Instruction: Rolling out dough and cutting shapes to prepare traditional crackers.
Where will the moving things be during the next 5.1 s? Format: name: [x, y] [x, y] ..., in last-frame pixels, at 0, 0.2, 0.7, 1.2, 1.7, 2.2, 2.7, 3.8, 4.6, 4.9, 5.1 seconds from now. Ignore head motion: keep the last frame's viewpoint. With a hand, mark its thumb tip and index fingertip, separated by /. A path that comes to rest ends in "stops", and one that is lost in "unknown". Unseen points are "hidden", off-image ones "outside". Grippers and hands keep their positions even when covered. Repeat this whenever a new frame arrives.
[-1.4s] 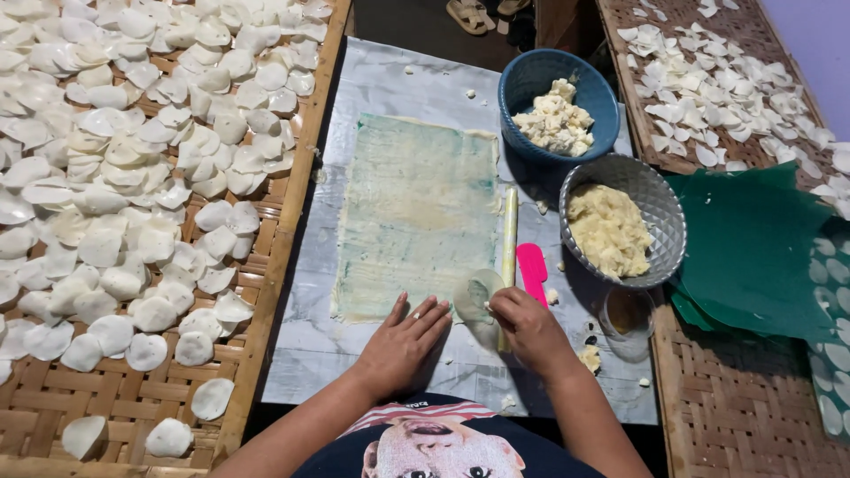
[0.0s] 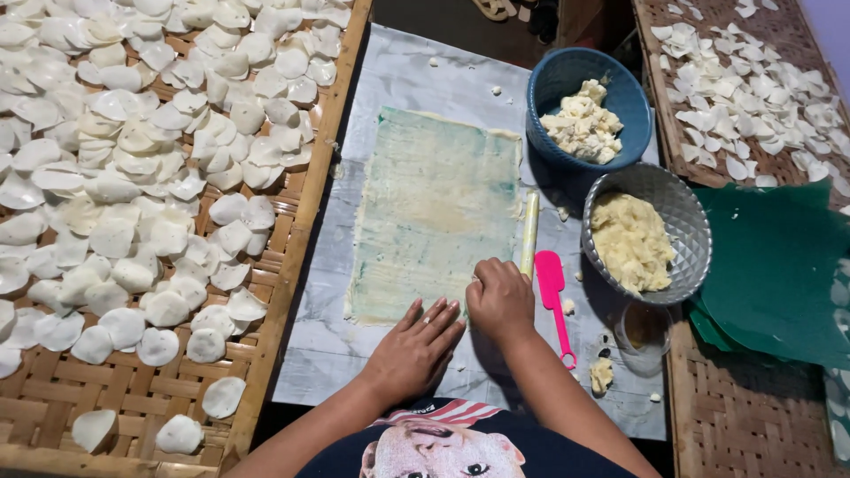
translucent plastic cup: hidden hidden hidden [485, 306] [508, 266] [491, 264] [488, 266] hidden [504, 226] [492, 229] [491, 227]
left hand: [452, 352]/[460, 320] [452, 353]/[460, 321] [409, 319]/[391, 273] [402, 316]/[384, 270] [397, 311]/[386, 272] [393, 308]/[387, 272] [393, 309]/[386, 271] [391, 307]/[383, 269] [386, 312]/[378, 272] stops
right hand: [480, 283]/[481, 282] [481, 283]/[481, 280] [476, 281]/[481, 278] [491, 305]/[507, 277] [501, 288]/[517, 244] [488, 286]/[492, 242] [476, 231]/[482, 209] [458, 227]/[467, 191] [512, 249]/[508, 202] [502, 250]/[490, 204] [501, 248]/[490, 202]

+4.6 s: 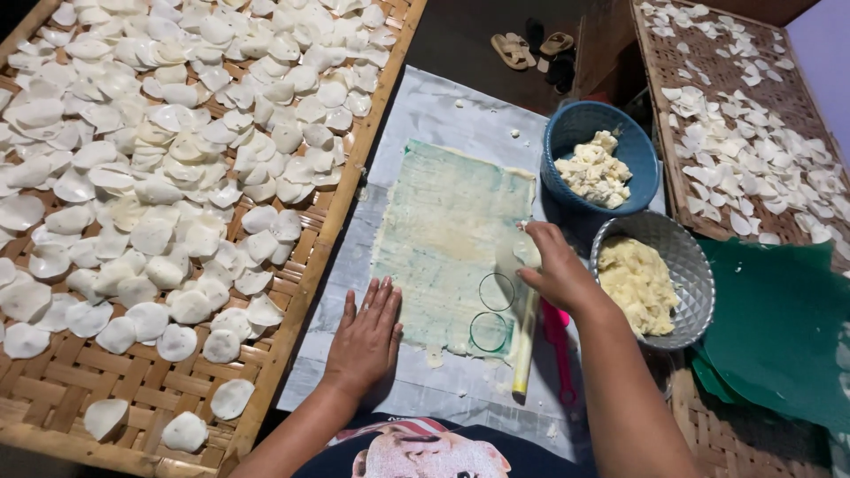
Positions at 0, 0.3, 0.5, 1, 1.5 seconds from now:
right hand: [524, 275]/[523, 229] [514, 275]/[506, 230] [513, 273]/[506, 229] [484, 219]/[475, 204] [516, 243]/[516, 216]

